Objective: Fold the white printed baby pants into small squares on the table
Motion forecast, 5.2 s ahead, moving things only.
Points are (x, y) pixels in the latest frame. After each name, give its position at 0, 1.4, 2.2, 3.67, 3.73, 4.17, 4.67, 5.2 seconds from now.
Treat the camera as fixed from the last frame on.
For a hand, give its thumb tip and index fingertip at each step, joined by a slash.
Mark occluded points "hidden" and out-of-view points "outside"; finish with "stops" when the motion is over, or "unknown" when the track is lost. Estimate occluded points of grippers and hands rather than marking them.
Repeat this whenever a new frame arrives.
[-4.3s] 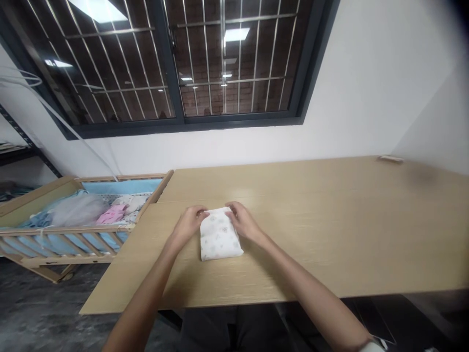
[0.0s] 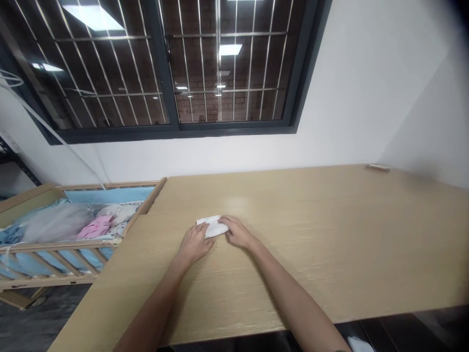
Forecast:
white printed baby pants: (213, 227) (216, 233) (218, 235) outside outside outside (189, 344) (220, 282)
left hand: (211, 238)/(210, 224) (232, 263)/(232, 248) (218, 238)/(215, 237) unknown
right hand: (229, 231)/(217, 220) (210, 236)/(201, 231) (222, 220)/(220, 210) outside outside/(164, 349) outside (262, 301)/(238, 295) (243, 228)/(238, 229)

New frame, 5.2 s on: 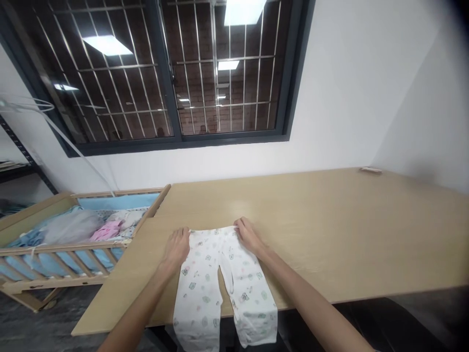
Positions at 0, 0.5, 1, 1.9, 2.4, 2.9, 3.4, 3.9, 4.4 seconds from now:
white printed baby pants: (218, 274) (219, 259) (221, 256) (219, 256) (206, 256) (202, 261) (202, 257) (202, 261) (209, 256)
left hand: (185, 234)/(188, 237) (197, 223)/(193, 218) (200, 218)/(196, 214) (264, 288)/(261, 296) (206, 285)/(203, 311) (178, 301)/(179, 309) (214, 327)/(212, 302) (221, 327)/(212, 296) (218, 313)/(217, 292)
right hand: (238, 226)/(234, 228) (234, 215)/(231, 214) (233, 211)/(235, 210) (235, 212)/(236, 209) (212, 205)/(214, 201) (197, 213)/(196, 210) (184, 299)/(170, 280) (198, 228)/(198, 217) (209, 228)/(204, 219)

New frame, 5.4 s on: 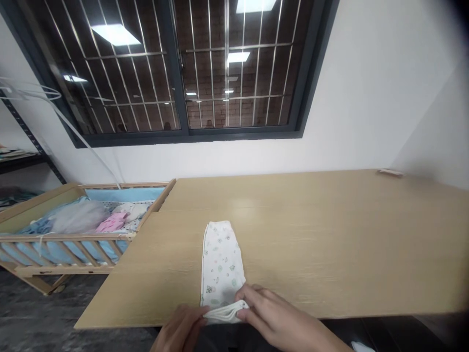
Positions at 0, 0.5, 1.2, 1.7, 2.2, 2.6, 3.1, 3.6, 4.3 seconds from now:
white printed baby pants: (222, 268) (221, 245) (220, 244) (220, 246) (221, 247) (221, 239) (221, 229) stops
left hand: (201, 324)/(209, 312) (208, 219)/(209, 223) (232, 281)/(223, 267) (229, 281)/(224, 258) (209, 270)/(214, 261) (208, 246)/(209, 253) (211, 224)/(205, 219) (217, 225)/(211, 213) (221, 236)/(212, 219)
right hand: (241, 310)/(236, 310) (228, 220)/(223, 223) (206, 266)/(195, 254) (211, 231)/(206, 221) (222, 230)/(218, 228) (232, 270)/(228, 248) (231, 224)/(233, 224) (227, 226)/(225, 211) (227, 230)/(226, 217)

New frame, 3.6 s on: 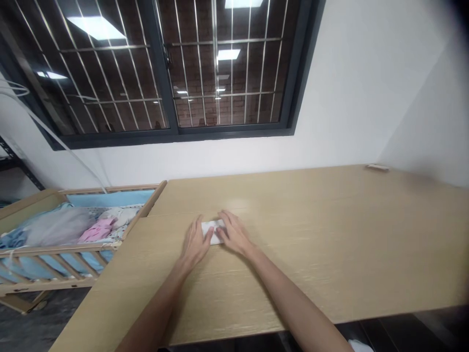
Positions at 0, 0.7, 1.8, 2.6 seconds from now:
white printed baby pants: (213, 232) (214, 232) (219, 239) (218, 240)
left hand: (209, 228)/(203, 216) (213, 240)/(204, 222) (214, 242)/(210, 234) (227, 264)/(225, 256)
right hand: (220, 229)/(218, 214) (220, 233)/(219, 219) (226, 220)/(230, 215) (212, 234)/(207, 224)

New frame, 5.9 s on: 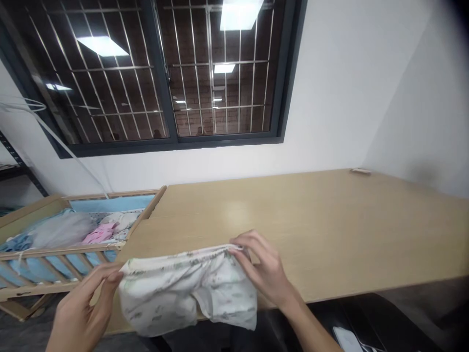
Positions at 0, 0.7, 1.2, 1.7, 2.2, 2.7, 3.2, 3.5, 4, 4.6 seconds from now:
white printed baby pants: (189, 288) (213, 268) (215, 260) (215, 252) (213, 251) (206, 252) (195, 258) (194, 259) (193, 254) (194, 259)
left hand: (125, 266)/(128, 264) (190, 227)/(188, 226) (194, 220)/(190, 220) (202, 215)/(201, 216) (259, 283)/(253, 287) (228, 280)/(234, 271) (173, 290)/(180, 291) (168, 293)/(173, 291) (197, 317)/(196, 296) (200, 316)/(197, 288)
right hand: (235, 250)/(229, 244) (230, 217)/(229, 218) (228, 212)/(228, 212) (228, 211)/(228, 211) (227, 212)/(229, 211) (225, 208)/(227, 205) (195, 209)/(194, 204) (192, 211)/(190, 207) (176, 295)/(159, 279) (194, 222)/(192, 214)

